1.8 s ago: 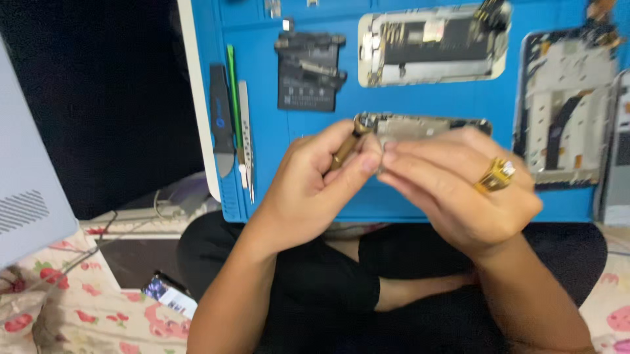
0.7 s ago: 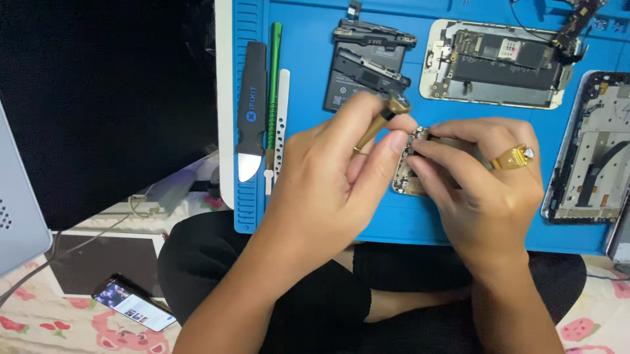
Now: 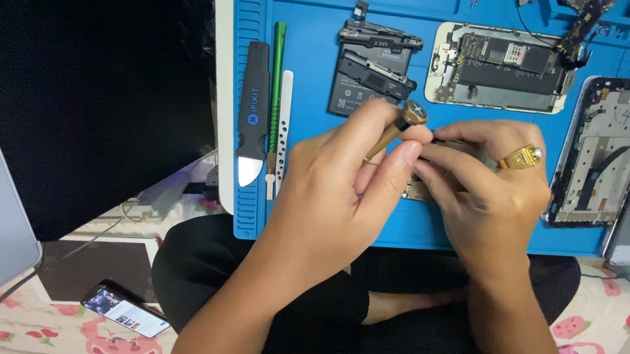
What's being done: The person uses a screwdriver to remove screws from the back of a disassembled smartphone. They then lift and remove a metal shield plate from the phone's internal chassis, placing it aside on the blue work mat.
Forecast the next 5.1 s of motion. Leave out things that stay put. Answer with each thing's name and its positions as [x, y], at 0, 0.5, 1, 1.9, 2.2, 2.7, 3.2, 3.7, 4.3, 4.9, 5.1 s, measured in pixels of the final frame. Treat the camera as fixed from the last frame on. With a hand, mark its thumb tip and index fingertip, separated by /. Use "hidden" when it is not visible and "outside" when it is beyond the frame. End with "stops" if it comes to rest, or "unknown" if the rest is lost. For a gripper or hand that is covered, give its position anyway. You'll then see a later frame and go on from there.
brass precision screwdriver: [384, 140] [385, 139] [315, 94] [328, 90] [337, 96] [391, 128] [402, 139] [404, 141] [405, 143] [450, 154] [443, 153]
left hand: [410, 150]/[400, 152] [416, 146]/[394, 159] [343, 111]/[383, 112] [358, 106]/[347, 78] [366, 114]/[356, 88] [426, 148]/[404, 116] [430, 156]/[412, 128] [433, 157]/[414, 132] [435, 159]/[418, 135] [438, 163]/[478, 131] [433, 162]/[475, 135]
right hand: [412, 145]/[420, 145] [415, 143]/[423, 143] [425, 168]/[425, 163] [424, 170]/[420, 162] [425, 172]/[425, 167] [429, 177]/[444, 172] [437, 181]/[445, 186] [439, 179]/[446, 190] [434, 179]/[445, 188] [408, 194]/[426, 164] [413, 192]/[431, 165]

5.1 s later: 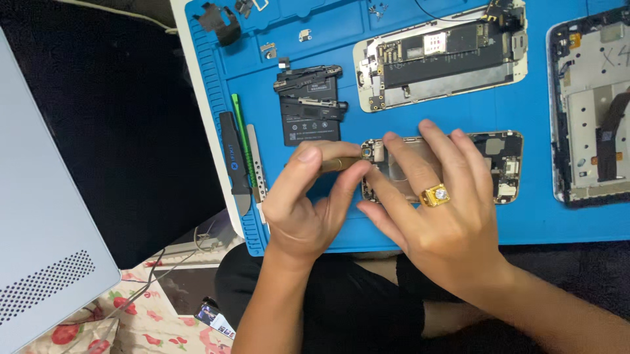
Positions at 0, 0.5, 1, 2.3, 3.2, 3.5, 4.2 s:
left hand: [362, 167]/[317, 151] [364, 168]/[319, 149] [368, 169]/[331, 155] [373, 195]/[382, 185] [361, 190]/[376, 177] [376, 179]/[371, 171] [359, 181]/[368, 164]
right hand: [353, 197]/[371, 168] [355, 196]/[372, 166] [355, 192]/[374, 169] [369, 195]/[379, 168] [368, 189]/[376, 165] stops

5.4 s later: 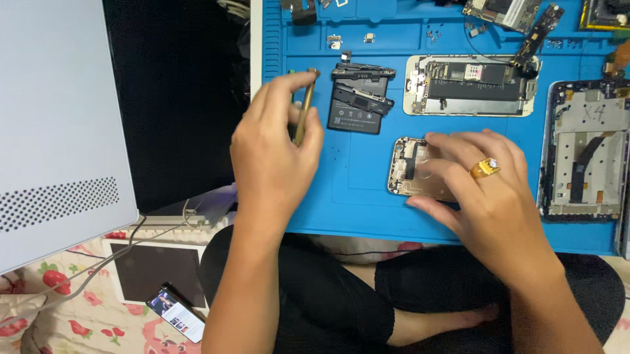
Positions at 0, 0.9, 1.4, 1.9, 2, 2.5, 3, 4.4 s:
phone logic board with sticker: [468, 72] [468, 72] [467, 73] [421, 132] [417, 131] [426, 155] [431, 155] [433, 155]
left hand: [308, 112]/[312, 77] [419, 94]/[434, 74] [451, 73]/[445, 60] [407, 138]/[408, 124] [403, 137]/[401, 123] [404, 158]/[409, 145] [415, 156]/[413, 146] [421, 156]/[420, 145]
right hand: [409, 199]/[427, 167] [591, 133]/[580, 142] outside [417, 197]/[416, 179] [405, 196]/[403, 175] [403, 189]/[398, 188] [411, 189]/[407, 187] [411, 193]/[410, 187]

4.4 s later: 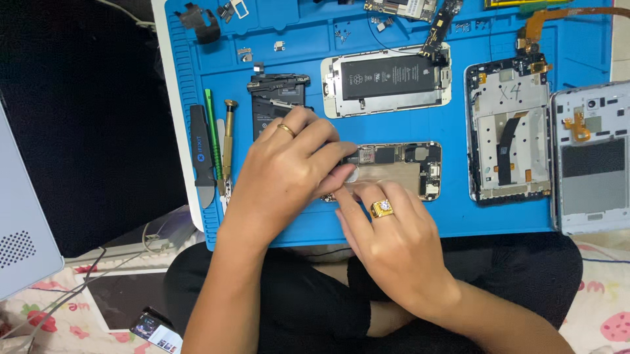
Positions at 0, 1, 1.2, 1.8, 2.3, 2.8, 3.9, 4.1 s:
gold phone chassis: [381, 172] [381, 172] [381, 172] [381, 172] [381, 165] [388, 186] [385, 197] [384, 197]
phone logic board with sticker: [364, 154] [367, 156] [368, 155] [355, 154] [382, 145] [407, 173] [403, 186] [402, 186]
left hand: [350, 158]/[347, 147] [339, 155]/[346, 158] [340, 158]/[345, 159] [312, 134]/[321, 133] [348, 173]/[333, 115] [356, 169]/[367, 132] [356, 164]/[362, 151] [353, 164]/[361, 151]
right hand: [344, 197]/[343, 191] [341, 201]/[338, 186] [341, 201]/[336, 185] [359, 205]/[368, 137] [366, 188]/[388, 124] [405, 180]/[401, 158] [403, 196]/[413, 168] [402, 196]/[413, 169]

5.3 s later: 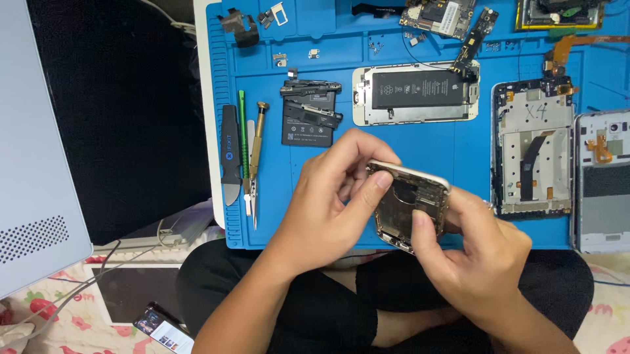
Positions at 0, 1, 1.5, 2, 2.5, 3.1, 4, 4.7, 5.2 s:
brass precision screwdriver: [257, 146] [259, 131] [260, 125] [208, 117] [136, 99] [102, 98] [132, 99] [159, 86] [146, 92]
gold phone chassis: [407, 205] [404, 200] [385, 196] [377, 192] [392, 179] stops
phone logic board with sticker: [427, 202] [408, 178] [392, 181] [362, 171] [368, 163] [359, 162] stops
small metal shield plate: [266, 19] [266, 19] [266, 19] [266, 19] [266, 19] [262, 17] [318, 114] [339, 162] [331, 161]
left hand: [388, 174]/[393, 170] [270, 129]/[254, 128] [269, 132]/[252, 139] [206, 94]/[205, 115] [136, 90]/[128, 79] [112, 90]/[110, 80] [154, 98]/[156, 84] [175, 92]/[174, 79] [162, 95]/[169, 79]
right hand: [424, 213]/[439, 186] [414, 184]/[408, 152] [388, 189]/[389, 159] [373, 212]/[371, 168] [377, 209]/[373, 161] [284, 40]/[271, 13] [319, 104]/[325, 103] [351, 152]/[352, 168] [332, 170]/[336, 166]

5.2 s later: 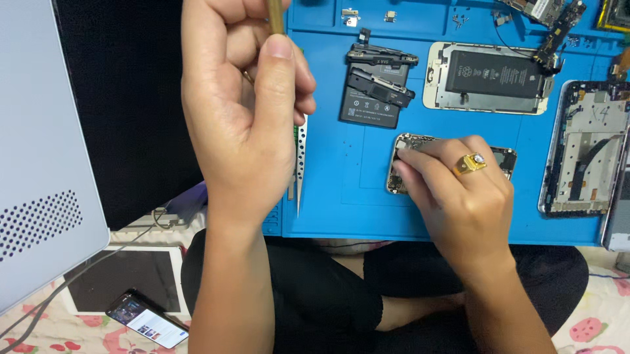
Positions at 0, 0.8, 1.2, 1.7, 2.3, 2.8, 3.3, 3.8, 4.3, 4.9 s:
brass precision screwdriver: [277, 25] [316, 32] [333, 38] [397, 132] [394, 134] [389, 132] [388, 136] [384, 139] stops
left hand: [275, 35]/[278, 14] [313, 44]/[322, 26] [329, 47]/[337, 28] [408, 142]/[404, 129] [405, 141]/[395, 140] [398, 140]/[386, 142] [398, 144]/[388, 144] [400, 143]/[393, 143] [400, 144]/[396, 144] [401, 146]/[399, 142]
right hand: [398, 155]/[405, 152] [401, 147]/[412, 149] [399, 157]/[410, 148] [408, 181]/[422, 158] [405, 177]/[414, 146] [403, 181]/[410, 156] [394, 182]/[407, 150] [392, 182]/[408, 149] [406, 181]/[415, 146] [407, 180]/[415, 149]

